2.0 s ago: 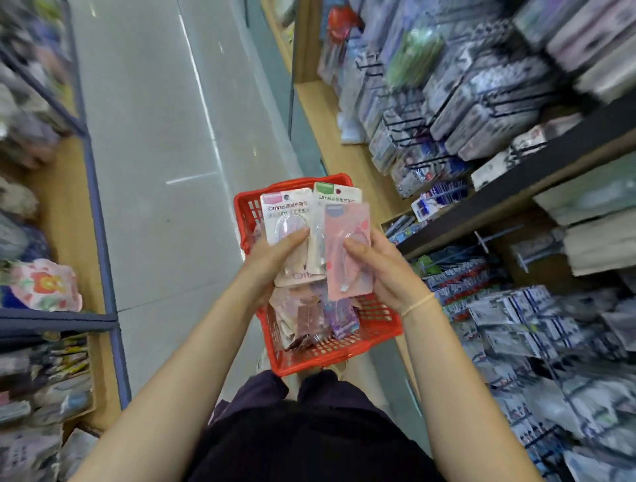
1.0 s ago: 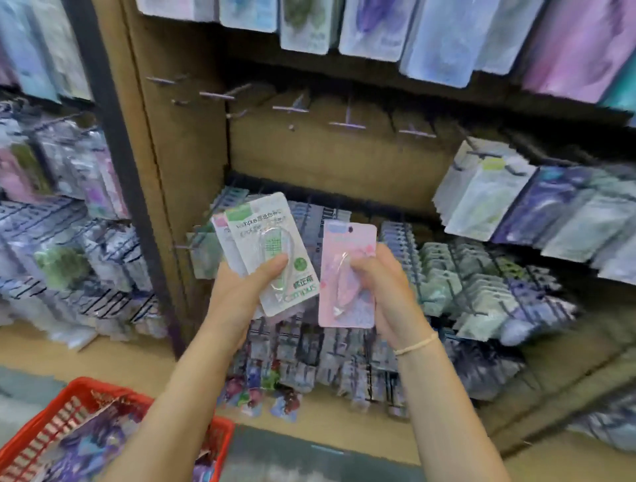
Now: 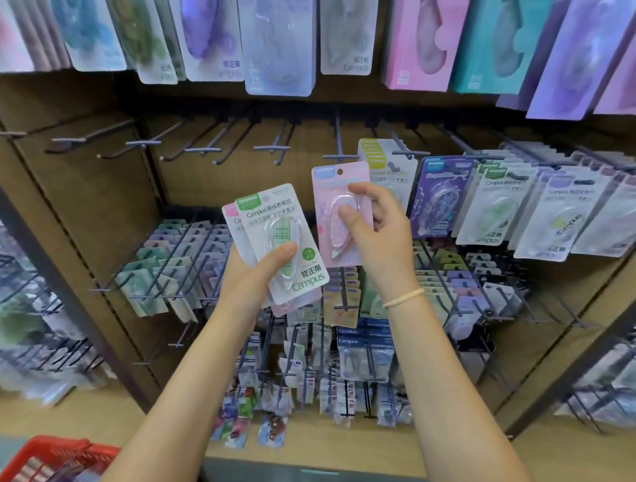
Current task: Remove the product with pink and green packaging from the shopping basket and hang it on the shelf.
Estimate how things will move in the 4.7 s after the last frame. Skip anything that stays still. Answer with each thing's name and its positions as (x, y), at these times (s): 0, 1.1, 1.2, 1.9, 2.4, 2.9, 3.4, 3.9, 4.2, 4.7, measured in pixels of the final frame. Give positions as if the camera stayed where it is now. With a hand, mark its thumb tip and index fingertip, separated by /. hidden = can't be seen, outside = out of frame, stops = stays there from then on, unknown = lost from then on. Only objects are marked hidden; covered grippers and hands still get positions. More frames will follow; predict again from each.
pink correction tape pack: (343, 214) (335, 200) stops
white correction tape pack with green label: (282, 242) (337, 246) (357, 240) (522, 229) (517, 223) (506, 205) stops
white correction tape pack with pink label: (237, 234) (296, 233) (312, 235) (420, 252) (434, 251) (438, 253) (479, 261) outside outside (630, 225)
white correction tape pack with purple label: hidden hidden hidden hidden hidden hidden hidden (529, 255) (560, 250) (577, 250)
pink correction tape pack: (297, 302) (327, 312) (339, 311) (441, 316) (461, 311) (457, 313) (465, 329) (527, 321) (556, 314) (572, 313)
left hand: (298, 248)/(283, 221) (337, 242)/(341, 222) (351, 239)/(352, 218) (450, 254)/(438, 231) (464, 253)/(451, 234) (477, 261)/(447, 235) (511, 242)/(475, 239) (534, 264)/(518, 239) (562, 261)/(547, 234) (596, 262)/(554, 235)
right hand: (343, 208)/(349, 189) (343, 256)/(350, 245) (364, 250)/(368, 242) (526, 237)/(536, 227) (523, 231)/(535, 223) (510, 251)/(530, 262) (488, 277)/(482, 272) outside outside outside

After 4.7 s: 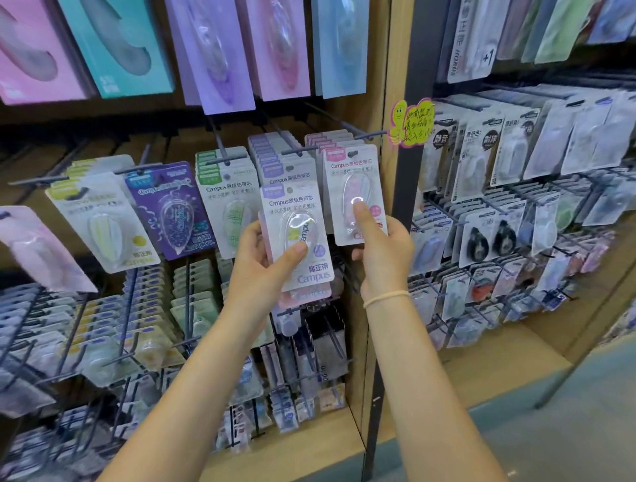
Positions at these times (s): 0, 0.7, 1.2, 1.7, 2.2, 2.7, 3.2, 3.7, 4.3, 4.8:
white correction tape pack with purple label: (296, 235) (321, 253) (293, 217) (299, 214) (294, 209) (294, 208) (294, 208) (294, 208) (294, 208) hidden
pink correction tape pack: (305, 296) (276, 273) (223, 258) (230, 258) (234, 256) (125, 275) (1, 282) (7, 268) (41, 245) (24, 256)
left hand: (305, 244)/(282, 223) (291, 269)/(267, 236) (224, 260)/(212, 239) (233, 258)/(220, 236) (235, 260)/(225, 246) (106, 281)/(112, 260) outside/(1, 266) (1, 279)/(3, 260) (33, 260)/(41, 269) outside
right hand: (358, 206)/(363, 223) (317, 251)/(316, 238) (296, 212)/(292, 216) (302, 206)/(298, 203) (298, 217)/(321, 221) (136, 270)/(151, 255) (7, 284)/outside (18, 275)/(13, 244) (51, 260)/(46, 226) outside

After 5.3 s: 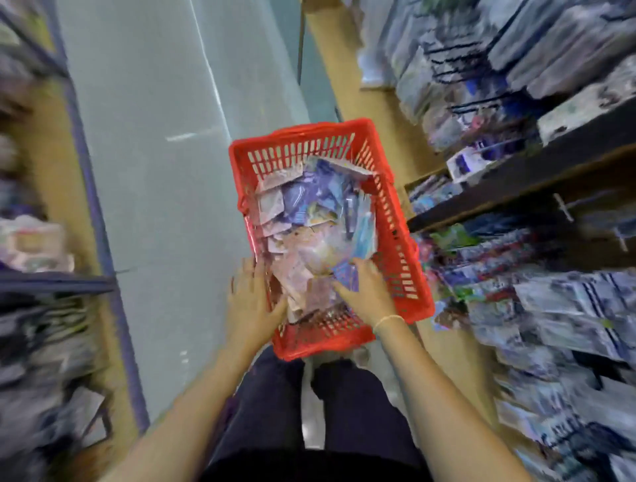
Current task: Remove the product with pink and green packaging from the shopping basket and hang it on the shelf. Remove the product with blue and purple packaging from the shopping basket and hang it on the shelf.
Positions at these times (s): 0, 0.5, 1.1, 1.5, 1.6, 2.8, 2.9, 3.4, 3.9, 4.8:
purple correction tape pack: (346, 275) (350, 281) (321, 266) (327, 243) (326, 240) hidden hidden (505, 181) outside hidden
light blue correction tape pack: (365, 227) (365, 227) (365, 227) (364, 234) (363, 233) (323, 238) (328, 228) (448, 160) hidden hidden
white correction tape pack with green label: hidden hidden hidden hidden hidden (355, 256) (354, 252) (562, 209) hidden hidden
left hand: (285, 297)/(260, 259) (286, 294)/(257, 262) (333, 265)/(320, 251) (332, 240)/(329, 234) (331, 238)/(328, 234) (333, 231)/(329, 228) (340, 225)/(333, 219) (512, 163)/(482, 134) unknown
right hand: (335, 289)/(349, 275) (343, 290)/(361, 280) (330, 255)/(328, 266) (371, 240)/(376, 235) (374, 235)/(371, 230) (350, 248)/(369, 222) (352, 243)/(363, 221) (618, 181)/(634, 156) unknown

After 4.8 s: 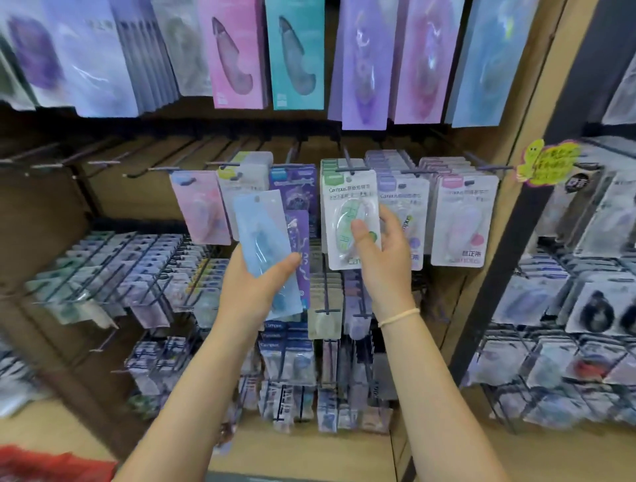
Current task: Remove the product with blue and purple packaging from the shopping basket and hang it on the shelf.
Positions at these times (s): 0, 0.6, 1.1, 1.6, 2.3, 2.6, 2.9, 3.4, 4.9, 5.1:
purple correction tape pack: (299, 253) (298, 253) (316, 256) (308, 256) (274, 202) (311, 165) (332, 119) (383, 109) (279, 244) (284, 223)
light blue correction tape pack: (267, 253) (266, 250) (284, 253) (278, 251) (304, 224) (386, 137) (477, 43) (499, 38) (468, 41) (468, 41)
left hand: (302, 253)/(278, 238) (297, 251)/(281, 235) (312, 252)/(301, 233) (304, 248)/(293, 235) (309, 219)/(292, 194) (312, 158)/(304, 134) (339, 109)/(330, 85) (393, 90)/(364, 66) (270, 257)/(270, 253) (275, 241)/(273, 235)
right hand: (353, 220)/(362, 202) (345, 220)/(363, 209) (344, 225)/(367, 189) (334, 208)/(366, 176) (305, 244)/(315, 242) (390, 152)/(399, 136) (483, 58)/(517, 28) (508, 43)/(516, 19) (280, 247)/(287, 254) (286, 229)/(293, 228)

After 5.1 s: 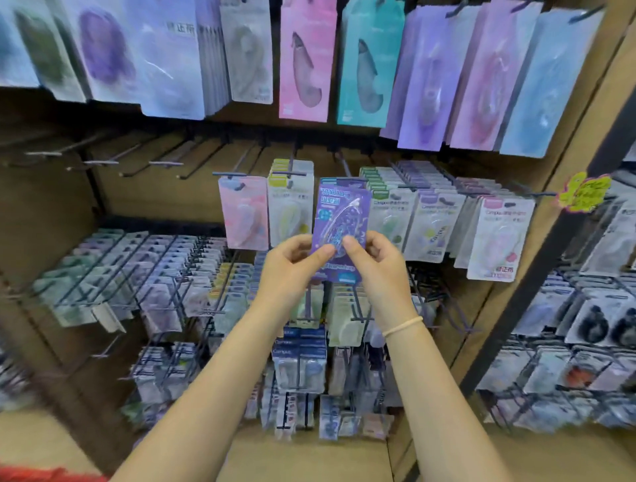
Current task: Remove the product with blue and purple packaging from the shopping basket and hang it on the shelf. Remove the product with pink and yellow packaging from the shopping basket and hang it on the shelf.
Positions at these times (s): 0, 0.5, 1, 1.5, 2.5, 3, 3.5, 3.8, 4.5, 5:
purple correction tape pack: (339, 234) (332, 268) (348, 230) (342, 229) (341, 211) stops
left hand: (332, 250)/(331, 245) (334, 253)/(317, 219) (338, 241)/(338, 232) (332, 236)/(327, 221) (207, 360)/(200, 347) outside outside outside outside outside
right hand: (344, 239)/(348, 238) (333, 273)/(336, 260) (345, 234)/(350, 228) (348, 231)/(357, 222) (245, 352)/(249, 331) outside outside outside outside outside

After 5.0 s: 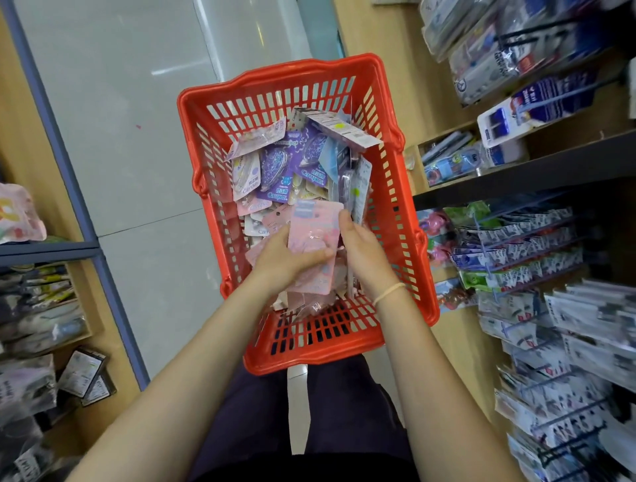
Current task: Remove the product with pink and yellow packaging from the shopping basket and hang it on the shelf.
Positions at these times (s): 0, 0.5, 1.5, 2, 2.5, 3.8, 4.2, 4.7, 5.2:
pink correction tape pack: (314, 245) (297, 203) (286, 192) (273, 201) (253, 194) hidden hidden hidden hidden
white correction tape pack with yellow label: hidden (351, 191) (322, 196) (298, 211) (289, 235) hidden hidden hidden hidden
white correction tape pack with blue label: hidden hidden (350, 186) (322, 193) (317, 207) hidden hidden hidden hidden
left hand: (329, 257)/(313, 230) (314, 200)/(292, 188) (314, 193)/(288, 180) (301, 202)/(285, 190) (282, 183)/(270, 173) unknown
right hand: (337, 216)/(322, 226) (359, 198)/(353, 191) (339, 205)/(347, 184) (327, 191)/(326, 191) (321, 205)/(324, 198) unknown

